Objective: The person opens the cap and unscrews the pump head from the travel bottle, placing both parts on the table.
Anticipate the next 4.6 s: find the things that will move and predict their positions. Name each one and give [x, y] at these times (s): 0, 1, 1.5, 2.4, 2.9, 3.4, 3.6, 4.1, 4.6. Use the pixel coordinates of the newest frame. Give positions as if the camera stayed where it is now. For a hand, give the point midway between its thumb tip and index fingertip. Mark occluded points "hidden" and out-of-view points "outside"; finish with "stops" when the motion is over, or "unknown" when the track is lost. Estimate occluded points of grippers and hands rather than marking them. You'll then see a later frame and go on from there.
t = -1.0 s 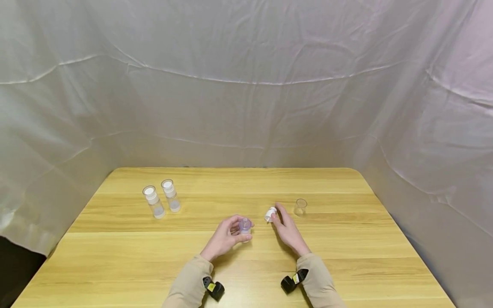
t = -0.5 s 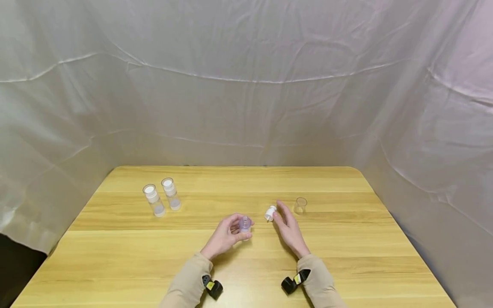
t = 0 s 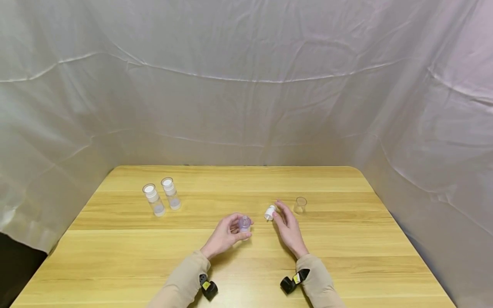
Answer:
clear travel bottle body: [244, 226] [243, 202] stops
left hand: [253, 227] [249, 199] [249, 197] [249, 198] [246, 198] [222, 186] [212, 186] [185, 184] [178, 187]

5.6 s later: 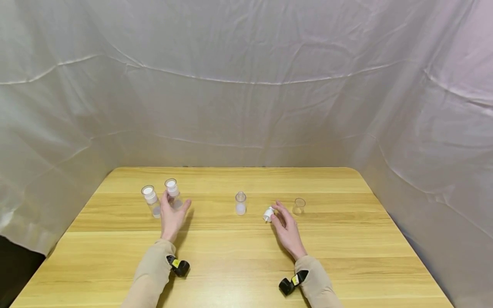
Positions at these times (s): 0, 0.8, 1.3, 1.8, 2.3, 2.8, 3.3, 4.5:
clear travel bottle body: [176, 201] [192, 212] [213, 222] [236, 235] [246, 239] stops
white pump head: [172, 187] [189, 199] [211, 211] [235, 223] [246, 228] stops
clear plastic cap: [171, 185] [189, 196] [210, 207] [235, 221] [246, 225] stops
left hand: [180, 195] [202, 207] [223, 221] [246, 236] [257, 241] stops
right hand: [273, 211] [273, 211] [273, 211] [273, 210] [272, 209] [256, 217] [244, 227] [244, 229]

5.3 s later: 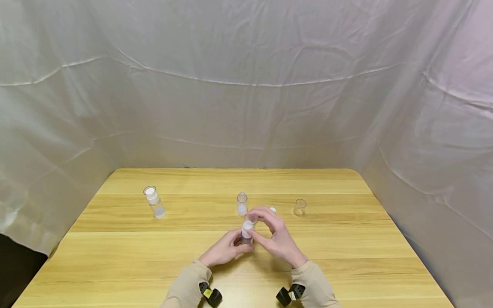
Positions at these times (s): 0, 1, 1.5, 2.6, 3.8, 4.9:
clear plastic cap: [251, 219] [282, 202] [295, 203] [309, 215] [307, 222] [306, 223]
right hand: [249, 224] [278, 206] [291, 206] [306, 217] [305, 223] [304, 225]

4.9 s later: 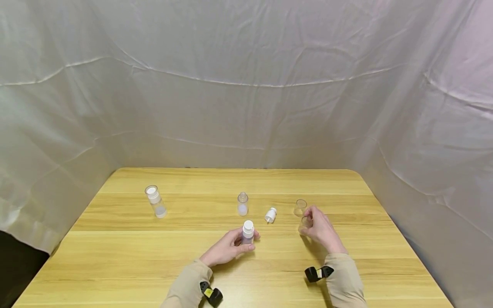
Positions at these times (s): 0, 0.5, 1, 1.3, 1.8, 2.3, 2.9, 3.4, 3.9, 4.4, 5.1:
right hand: [305, 225] [301, 212] [260, 214] [244, 226] stops

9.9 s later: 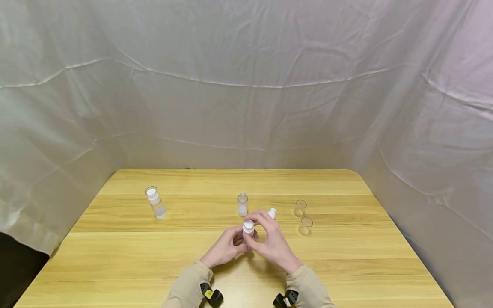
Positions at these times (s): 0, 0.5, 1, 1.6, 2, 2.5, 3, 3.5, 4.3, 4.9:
white pump head: [248, 227] [248, 227] [248, 226] [248, 227] [249, 227] [249, 227] [250, 225] [252, 222] [261, 214] [272, 222]
right hand: [245, 229] [245, 229] [245, 230] [244, 229] [245, 228] [246, 229] [248, 226] [252, 222] [263, 213] [272, 221]

